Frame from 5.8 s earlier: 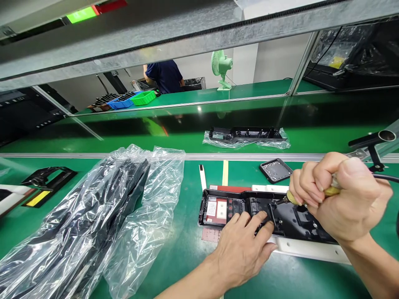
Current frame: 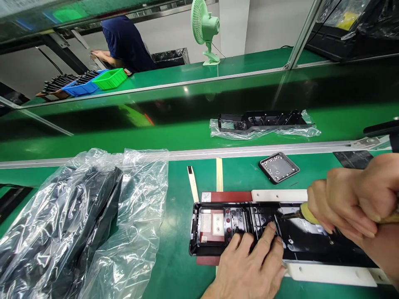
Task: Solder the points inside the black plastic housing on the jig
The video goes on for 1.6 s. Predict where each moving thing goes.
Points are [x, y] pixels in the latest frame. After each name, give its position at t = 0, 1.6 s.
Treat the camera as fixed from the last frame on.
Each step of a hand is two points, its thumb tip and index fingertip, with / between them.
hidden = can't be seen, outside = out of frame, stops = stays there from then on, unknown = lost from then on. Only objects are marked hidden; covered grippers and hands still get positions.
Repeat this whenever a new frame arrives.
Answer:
yellow-handled soldering iron: [337, 213] [329, 203]
right hand: outside/[378, 211] [349, 145]/[352, 188]

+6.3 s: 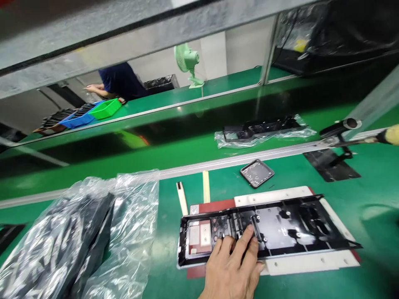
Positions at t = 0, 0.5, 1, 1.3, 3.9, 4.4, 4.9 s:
long black plastic housing: [263, 230] [263, 230] [263, 230] [263, 230] [267, 253] [261, 243] [262, 242]
left hand: [257, 260]/[257, 240] [252, 257]/[255, 239] [253, 255]/[256, 238] [253, 257]/[257, 238] outside/[256, 267] outside/[256, 279] outside/[254, 275]

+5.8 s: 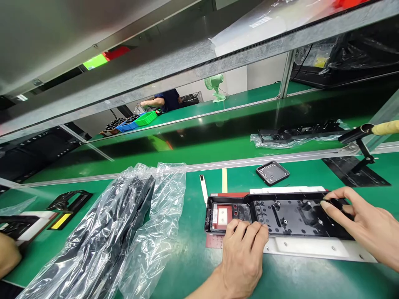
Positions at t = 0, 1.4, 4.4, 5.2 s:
yellow-handled soldering iron: [388, 128] [388, 128] [293, 183] [291, 184]
long black plastic housing: [279, 216] [274, 215] [267, 216] [267, 216]
right hand: [322, 202]/[327, 201] [313, 204]/[323, 200] [283, 163]/[282, 179] [282, 165]/[281, 184]

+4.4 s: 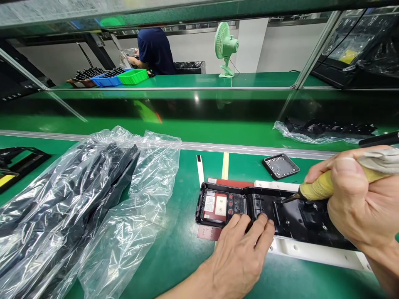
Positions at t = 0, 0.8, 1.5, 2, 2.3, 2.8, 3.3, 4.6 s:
right hand: [334, 156]/[316, 176] [334, 160]/[315, 182] [331, 160]/[313, 183] [326, 163]/[315, 189] [322, 164]/[322, 191] [328, 164]/[326, 186] [326, 164]/[325, 184] [327, 165]/[316, 190]

